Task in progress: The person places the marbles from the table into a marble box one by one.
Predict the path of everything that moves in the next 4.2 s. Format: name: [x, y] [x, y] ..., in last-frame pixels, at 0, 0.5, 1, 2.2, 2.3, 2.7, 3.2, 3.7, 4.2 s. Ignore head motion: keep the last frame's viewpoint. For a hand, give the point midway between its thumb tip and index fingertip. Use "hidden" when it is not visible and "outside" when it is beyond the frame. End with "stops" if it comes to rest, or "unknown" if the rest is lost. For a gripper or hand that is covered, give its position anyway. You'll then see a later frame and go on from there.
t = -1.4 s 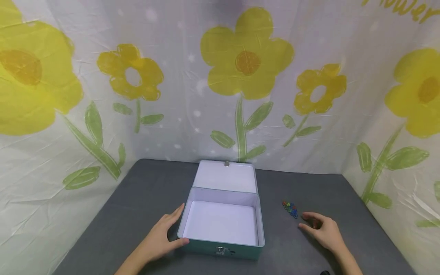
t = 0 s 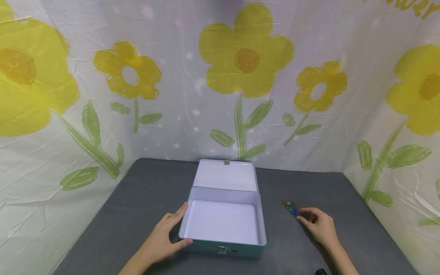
light blue glass marble: [298, 215] [297, 214] [300, 208] [284, 194] [281, 194] [276, 190] [263, 188] [244, 191] [232, 192]
right hand: [294, 214] [292, 213] [297, 208] [281, 195] [279, 195] [272, 191] [260, 188] [241, 192] [229, 192]

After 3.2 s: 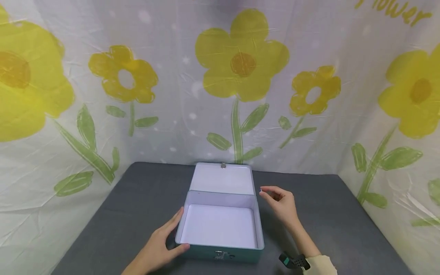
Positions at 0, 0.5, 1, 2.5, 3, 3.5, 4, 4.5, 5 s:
light blue glass marble: [261, 190] [241, 194] [229, 195] [207, 221] stops
right hand: [257, 191] [238, 195] [226, 195] [214, 207] [222, 208] [248, 200] [270, 202] [282, 209] [281, 215]

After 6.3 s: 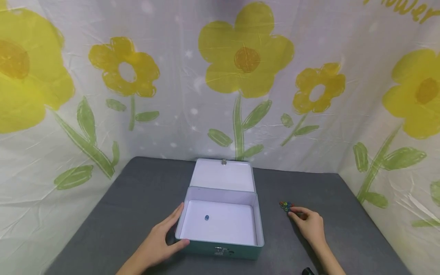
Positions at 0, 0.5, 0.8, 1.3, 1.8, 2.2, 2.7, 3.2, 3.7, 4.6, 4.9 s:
dark blue glass marble: [288, 211] [289, 206] [288, 204] [282, 199] [271, 197] [258, 194] [243, 191] [231, 190] [222, 195] [219, 205] [217, 211]
right hand: [285, 211] [286, 206] [284, 204] [278, 200] [267, 197] [255, 195] [240, 191] [227, 190] [218, 195] [216, 205] [216, 202]

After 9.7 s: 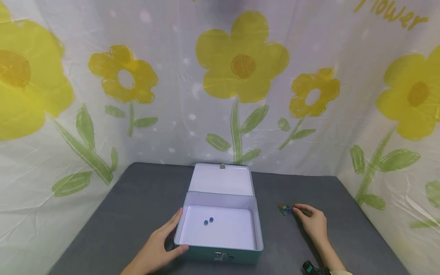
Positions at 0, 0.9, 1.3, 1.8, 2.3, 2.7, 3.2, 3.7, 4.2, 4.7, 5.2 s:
red glass marble: [293, 208] [290, 201] [289, 198] [282, 193] [273, 191] [266, 192] [260, 192] [252, 190] [243, 190] [233, 192] [224, 195]
right hand: [290, 206] [286, 201] [285, 198] [276, 194] [268, 192] [262, 192] [256, 192] [248, 191] [239, 190] [230, 192] [220, 195]

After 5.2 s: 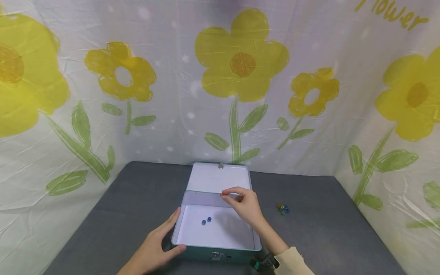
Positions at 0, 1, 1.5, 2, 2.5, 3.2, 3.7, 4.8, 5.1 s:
red glass marble: [222, 195] [211, 216] stops
yellow glass marble: [282, 207] [282, 207] [282, 207] hidden hidden hidden [282, 205] [283, 196] [280, 193]
right hand: [219, 194] [218, 202] [231, 195] [251, 191] [274, 199] [278, 205] [278, 204] [280, 195] [277, 193]

